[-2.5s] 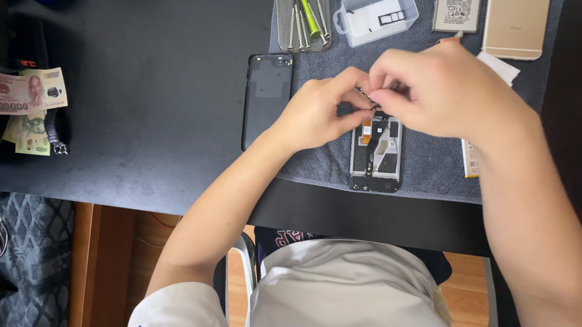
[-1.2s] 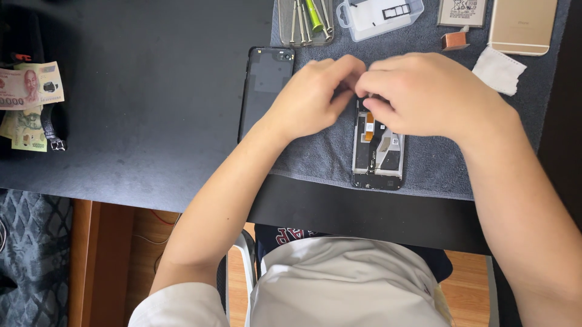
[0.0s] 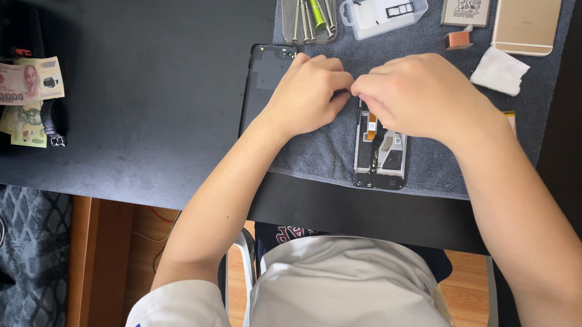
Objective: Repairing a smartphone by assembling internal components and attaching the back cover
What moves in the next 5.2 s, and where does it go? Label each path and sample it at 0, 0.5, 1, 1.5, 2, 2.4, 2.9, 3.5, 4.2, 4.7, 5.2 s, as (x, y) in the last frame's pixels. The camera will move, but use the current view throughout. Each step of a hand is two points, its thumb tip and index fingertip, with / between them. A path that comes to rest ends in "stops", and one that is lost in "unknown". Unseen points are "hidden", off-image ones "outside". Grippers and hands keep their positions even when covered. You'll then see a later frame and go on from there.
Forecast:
small silver screwdriver: hidden hidden hidden hidden (398, 68) (417, 36) (431, 28) (498, 61) (462, 80) (467, 79) (467, 81)
left hand: (342, 92)/(346, 97) (343, 92)/(345, 98) (341, 92)/(349, 98) (340, 92)/(344, 97) (345, 93)/(347, 94) (358, 105)/(367, 99) (358, 109)/(364, 109) (370, 106)/(377, 100) outside (349, 12)/(358, 13) outside/(373, 2)
right hand: (368, 93)/(386, 104) (371, 92)/(376, 103) (376, 92)/(378, 101) (376, 90)/(361, 88) (384, 75)/(374, 79) (450, 28)/(425, 33) (472, 24)/(437, 27) (527, 67)/(503, 55) (487, 81)/(464, 81) (499, 78)/(473, 78) (496, 80)/(472, 81)

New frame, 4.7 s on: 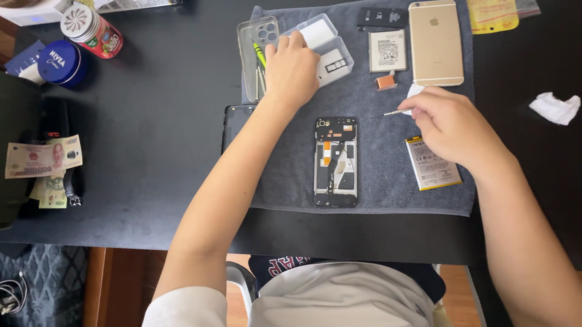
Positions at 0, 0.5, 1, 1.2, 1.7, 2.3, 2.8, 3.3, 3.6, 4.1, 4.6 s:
small silver screwdriver: (397, 113) (397, 114) (397, 115) (398, 114) (397, 115) (401, 109) (385, 113) (381, 118) (382, 119) (360, 132) (363, 131)
left hand: (301, 73)/(308, 72) (308, 61)/(319, 63) (304, 57)/(314, 64) (300, 62)/(311, 67) (321, 59)/(316, 68) (317, 60)/(308, 57) (298, 124)/(299, 128) (301, 123)/(309, 124) (306, 126)/(319, 123) (324, 128)/(331, 130) (330, 136)/(330, 122)
right hand: (419, 110)/(402, 111) (418, 111)/(402, 114) (418, 112)/(402, 114) (419, 111)/(403, 114) (418, 113)/(403, 114) (420, 105)/(408, 108) (402, 111)/(391, 112) (396, 111)/(386, 114) (396, 112)/(386, 114) (379, 127)/(369, 128) (386, 128)/(377, 127)

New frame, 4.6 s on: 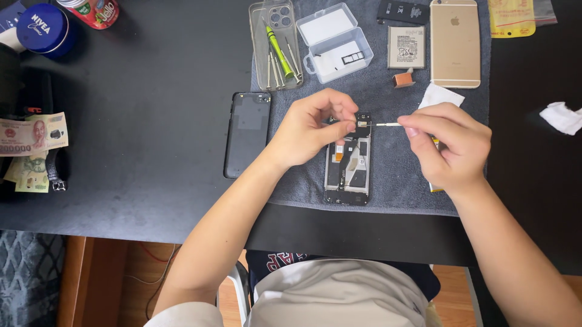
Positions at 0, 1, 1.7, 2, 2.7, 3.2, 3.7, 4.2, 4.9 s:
small silver screwdriver: (387, 124) (385, 127) (359, 98) (366, 90) (376, 69) (371, 91) (368, 91) (369, 90) (370, 85)
tiny screw: (356, 125) (359, 121) hidden hidden hidden hidden hidden hidden (342, 94)
left hand: (353, 127)/(355, 113) (355, 120)/(355, 114) (346, 114)/(361, 93) (351, 107)/(360, 76) (336, 103)/(336, 76) (339, 105)/(336, 69) (331, 104)/(336, 68) (339, 106)/(336, 91) (338, 101)/(338, 92)
right hand: (412, 122)/(402, 121) (411, 126)/(401, 126) (366, 79)/(353, 85) (374, 67)/(363, 70) (396, 55)/(387, 59) (383, 74)/(381, 85) (388, 73)/(384, 87) (391, 73)/(386, 88) (388, 67)/(384, 81)

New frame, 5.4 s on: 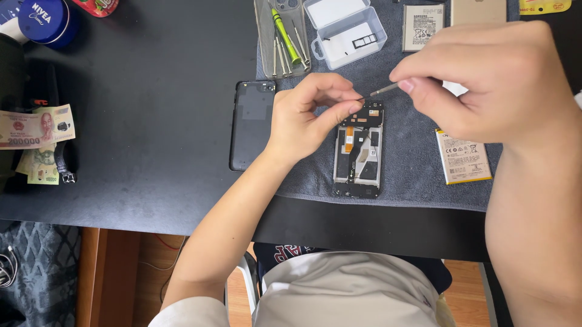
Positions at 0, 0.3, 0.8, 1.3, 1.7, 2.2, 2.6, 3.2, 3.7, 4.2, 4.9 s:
small silver screwdriver: (385, 89) (393, 90) (397, 106) (383, 103) (366, 90) (363, 90) (359, 91) hidden hidden hidden (433, 80)
tiny screw: (362, 99) (364, 100) (368, 114) (370, 109) hidden hidden hidden hidden hidden hidden hidden
left hand: (357, 106)/(347, 90) (357, 109)/(346, 94) (360, 121)/(352, 103) (365, 118)/(363, 107) (357, 101)/(362, 82) (355, 101)/(357, 87) (335, 93)/(352, 75) (328, 91)/(345, 80) (326, 95)/(341, 84) (325, 98)/(343, 82) (334, 70)/(335, 70)
right hand: (404, 66)/(405, 86) (411, 63)/(408, 81) (423, 81)/(410, 96) (399, 81)/(397, 103) (375, 79)/(383, 95) (370, 78)/(380, 92) (371, 79)/(376, 95) (362, 77)/(357, 80) (356, 76)/(361, 80) (361, 77)/(350, 78) (442, 66)/(433, 69)

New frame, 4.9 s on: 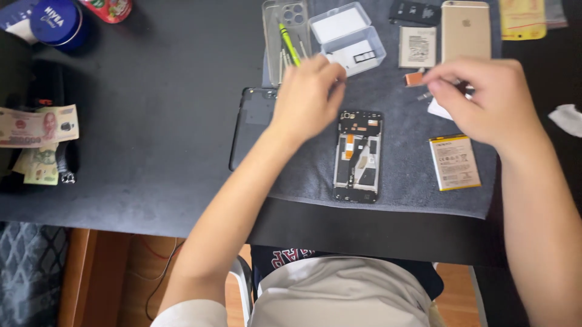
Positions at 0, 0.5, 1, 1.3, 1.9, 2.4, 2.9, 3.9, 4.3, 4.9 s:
small silver screwdriver: (427, 94) (447, 111) (444, 114) (445, 115) (448, 114) (425, 124) (410, 130) (401, 136) (387, 134) (367, 124)
tiny screw: hidden hidden hidden hidden hidden hidden (371, 129) (378, 139) (374, 139) hidden
left hand: (337, 83)/(338, 83) (338, 53)/(348, 47) (337, 56)/(353, 51) (334, 50)/(347, 49) (352, 35)/(347, 39) (356, 111)/(359, 110) (367, 131)/(364, 117) (374, 141)/(374, 125) (369, 139)/(374, 127) (357, 136)/(365, 118)
right hand: (436, 83)/(427, 85) (458, 100)/(451, 101) (455, 102)/(446, 105) (455, 103)/(447, 107) (459, 102)/(450, 105) (436, 114)/(427, 112) (417, 120)/(410, 119) (410, 129)/(404, 127) (396, 124)/(385, 125) (373, 111)/(377, 121)

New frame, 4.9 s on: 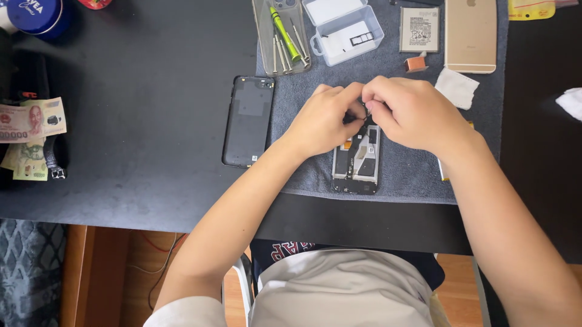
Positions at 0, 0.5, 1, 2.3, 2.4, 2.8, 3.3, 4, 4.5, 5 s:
small silver screwdriver: (367, 111) hidden hidden hidden hidden hidden hidden hidden (409, 100) (413, 101)
left hand: (357, 124)/(365, 105) (351, 116)/(366, 96) (332, 108)/(336, 103) (331, 107)/(337, 99) (331, 106)/(337, 99) (331, 107)/(337, 98) (332, 107)/(337, 100) (354, 119)/(352, 92) (346, 123)/(346, 96) (347, 125)/(353, 99)
right hand: (374, 97)/(377, 108) (365, 103)/(373, 113) (365, 100)/(369, 109) (365, 103)/(358, 107) (365, 100)/(358, 105) (374, 96)/(363, 98) (387, 88)/(371, 86) (427, 109)/(414, 98) (402, 103)/(405, 93) (452, 123)/(464, 120)

